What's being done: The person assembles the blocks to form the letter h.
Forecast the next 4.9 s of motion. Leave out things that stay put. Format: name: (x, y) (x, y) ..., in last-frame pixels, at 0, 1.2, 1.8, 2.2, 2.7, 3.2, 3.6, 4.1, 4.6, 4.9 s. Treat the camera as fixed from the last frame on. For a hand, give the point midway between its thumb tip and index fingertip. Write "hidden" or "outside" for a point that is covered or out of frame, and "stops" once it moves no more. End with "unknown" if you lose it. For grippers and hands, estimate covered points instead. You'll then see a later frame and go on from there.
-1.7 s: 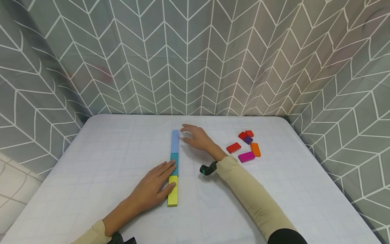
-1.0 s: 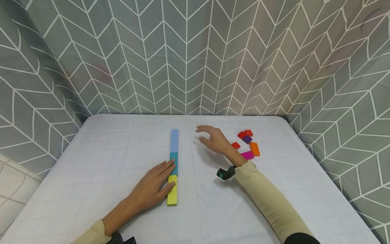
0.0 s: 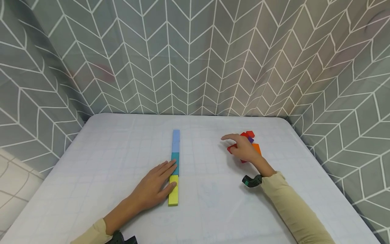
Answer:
long red block: (232, 148) (233, 147) (226, 146) (223, 147) (216, 146) (206, 147) (200, 149) (195, 151) (190, 153) (188, 153)
right hand: (227, 144) (231, 149) (224, 148) (221, 148) (213, 147) (203, 149) (197, 151) (191, 153) (186, 154) (184, 155)

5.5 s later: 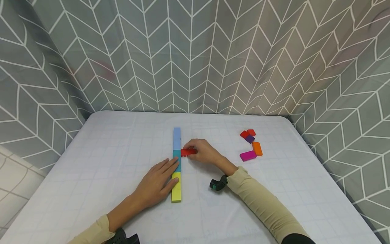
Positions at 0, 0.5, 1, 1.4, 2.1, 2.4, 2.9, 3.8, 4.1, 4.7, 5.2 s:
small red square block: (244, 134) (244, 134) (244, 134) (244, 134) (244, 134) (245, 134) (246, 135) (241, 134) (236, 135) (225, 139) (217, 142)
right hand: (184, 154) (189, 150) (215, 144) (232, 137) (242, 132) (242, 134) (243, 136) (239, 135) (234, 136) (222, 140) (214, 144)

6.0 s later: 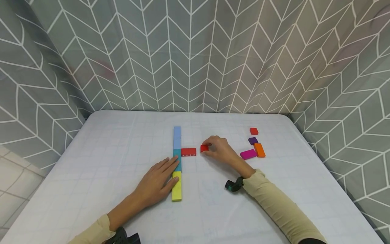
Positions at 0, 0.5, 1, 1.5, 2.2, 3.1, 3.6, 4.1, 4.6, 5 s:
small red square block: (254, 131) (254, 131) (254, 131) (254, 131) (254, 131) (254, 132) (253, 133) (252, 132) (250, 131) (246, 130)
right hand: (202, 150) (196, 154) (196, 154) (197, 153) (228, 137) (251, 133) (253, 133) (253, 133) (251, 131) (247, 130)

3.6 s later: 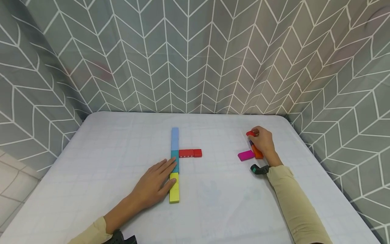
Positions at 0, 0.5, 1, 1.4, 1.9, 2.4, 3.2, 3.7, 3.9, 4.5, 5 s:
small red square block: (250, 134) (250, 133) (248, 132) (243, 131) (239, 132) (231, 135) (216, 143) (208, 151) (207, 152) stops
right hand: (251, 134) (251, 134) (248, 132) (245, 131) (240, 132) (231, 135) (216, 145) (208, 152) (207, 153) stops

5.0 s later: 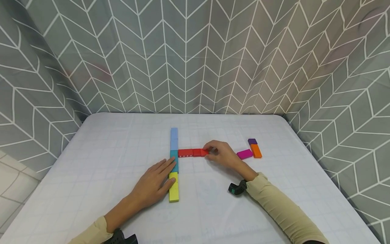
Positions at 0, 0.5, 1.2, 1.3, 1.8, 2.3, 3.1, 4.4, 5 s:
small dark purple block: (252, 142) (252, 142) (252, 142) (252, 142) (252, 142) (252, 142) (251, 141) (249, 137) (245, 136)
right hand: (204, 154) (212, 142) (229, 136) (232, 136) (243, 135) (251, 138) (250, 143) (249, 137) (245, 137)

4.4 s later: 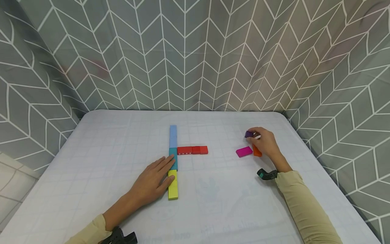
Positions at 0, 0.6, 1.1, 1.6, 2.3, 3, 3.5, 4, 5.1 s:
small dark purple block: (249, 134) (245, 134) (241, 134) (236, 136) (229, 140) (223, 143) (217, 145) (214, 148) (212, 148)
right hand: (249, 135) (245, 134) (240, 135) (235, 137) (228, 141) (221, 144) (215, 147) (213, 150) (210, 150)

